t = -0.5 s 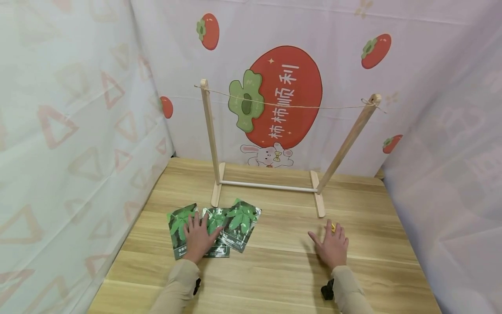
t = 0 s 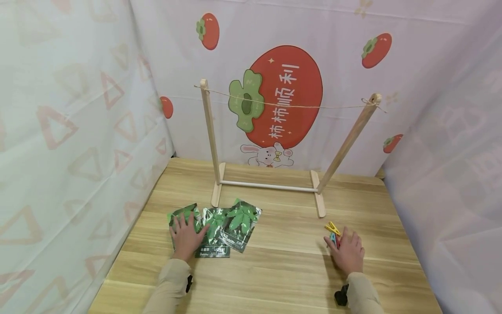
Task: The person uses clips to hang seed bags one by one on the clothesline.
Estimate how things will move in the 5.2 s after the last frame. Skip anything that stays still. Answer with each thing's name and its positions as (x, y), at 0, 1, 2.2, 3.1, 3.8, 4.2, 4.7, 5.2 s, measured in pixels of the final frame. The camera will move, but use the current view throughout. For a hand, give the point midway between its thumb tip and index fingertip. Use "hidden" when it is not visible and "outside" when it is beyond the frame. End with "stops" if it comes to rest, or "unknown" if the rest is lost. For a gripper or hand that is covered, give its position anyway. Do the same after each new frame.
red clip: (338, 242) (338, 242) (340, 236) (342, 235) (342, 235) (343, 235) (347, 232) (349, 230)
left hand: (199, 219) (181, 224) (177, 225) (169, 226) (167, 224) (166, 225) (162, 222) (165, 216)
right hand: (338, 234) (345, 245) (349, 242) (342, 235) (340, 234) (340, 233) (345, 230) (347, 227)

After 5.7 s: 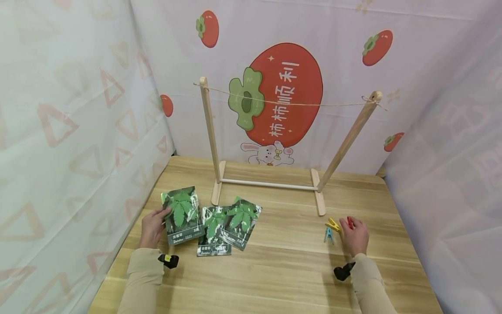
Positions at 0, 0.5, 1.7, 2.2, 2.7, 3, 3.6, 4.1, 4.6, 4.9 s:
green seed bag: (182, 215) (184, 207) (182, 195) (183, 187) (187, 181) (190, 174) (196, 161) (205, 153) (214, 147) (217, 145)
red clip: (351, 222) (350, 217) (342, 198) (339, 186) (338, 170) (339, 163) (334, 147) (321, 133) (309, 118) (300, 113)
left hand: (168, 208) (168, 199) (165, 187) (166, 178) (170, 172) (174, 165) (181, 150) (189, 143) (198, 138) (202, 136)
right hand: (348, 219) (346, 214) (337, 194) (333, 181) (332, 165) (333, 158) (329, 143) (317, 132) (306, 115) (300, 111)

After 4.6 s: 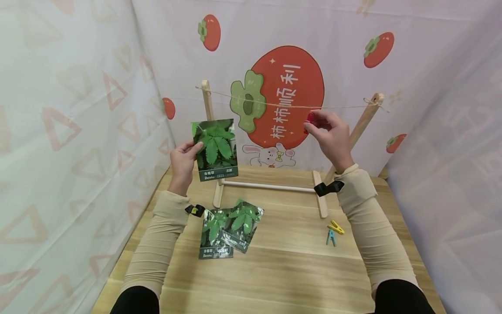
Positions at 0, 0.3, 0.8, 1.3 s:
green seed bag: (216, 149) (219, 148) (225, 145) (230, 143)
red clip: (311, 120) (302, 116) (286, 104) (267, 91)
left hand: (200, 141) (204, 138) (210, 135) (215, 133)
right hand: (308, 117) (302, 113) (286, 102) (268, 87)

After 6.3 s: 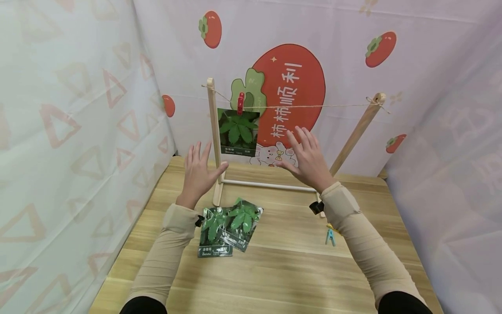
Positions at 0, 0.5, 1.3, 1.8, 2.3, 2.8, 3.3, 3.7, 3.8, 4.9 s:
left hand: (218, 153) (215, 162) (217, 172) (216, 180) (214, 188) (212, 199) (212, 207) (211, 209) (210, 210) (203, 218)
right hand: (283, 147) (296, 157) (307, 172) (318, 179) (324, 189) (330, 201) (335, 210) (339, 220) (340, 223) (336, 228)

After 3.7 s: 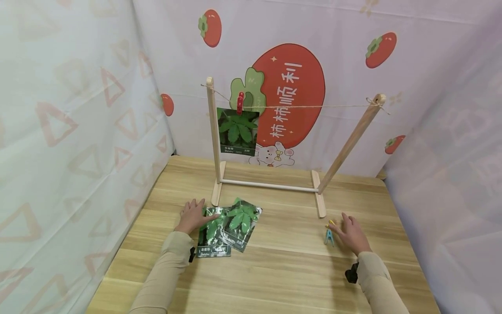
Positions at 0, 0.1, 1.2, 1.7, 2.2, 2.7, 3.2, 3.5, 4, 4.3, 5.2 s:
green seed bag: (214, 232) (214, 232) (209, 231) (210, 231) (209, 232) (205, 231) (196, 230) (192, 227) (196, 218) (200, 216) (203, 212)
yellow clip: (333, 226) (333, 226) (334, 227) (333, 226) (335, 226) (335, 225) (335, 225) (336, 224) (338, 222) (339, 219) (341, 214)
left hand: (210, 209) (209, 210) (201, 218) (206, 220) (201, 218) (195, 215) (184, 213) (178, 211) (179, 205) (181, 203) (185, 199)

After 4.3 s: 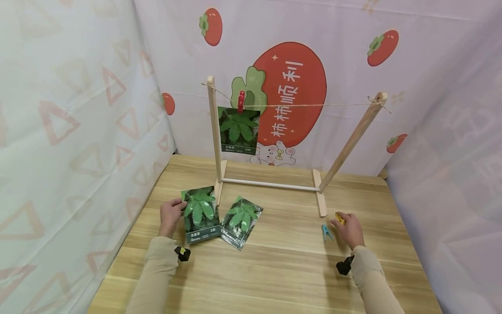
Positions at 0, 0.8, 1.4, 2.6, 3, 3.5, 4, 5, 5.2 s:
green seed bag: (201, 215) (204, 211) (205, 206) (203, 186) (204, 181) (205, 180) (210, 176) (226, 171) (230, 169)
yellow clip: (340, 218) (342, 213) (342, 210) (343, 188) (344, 182) (344, 176) (343, 168) (344, 151) (342, 147)
left hand: (183, 202) (186, 198) (187, 193) (182, 174) (182, 169) (183, 167) (189, 162) (207, 155) (211, 153)
right hand: (335, 218) (337, 214) (337, 208) (341, 188) (343, 182) (344, 176) (344, 168) (342, 152) (341, 147)

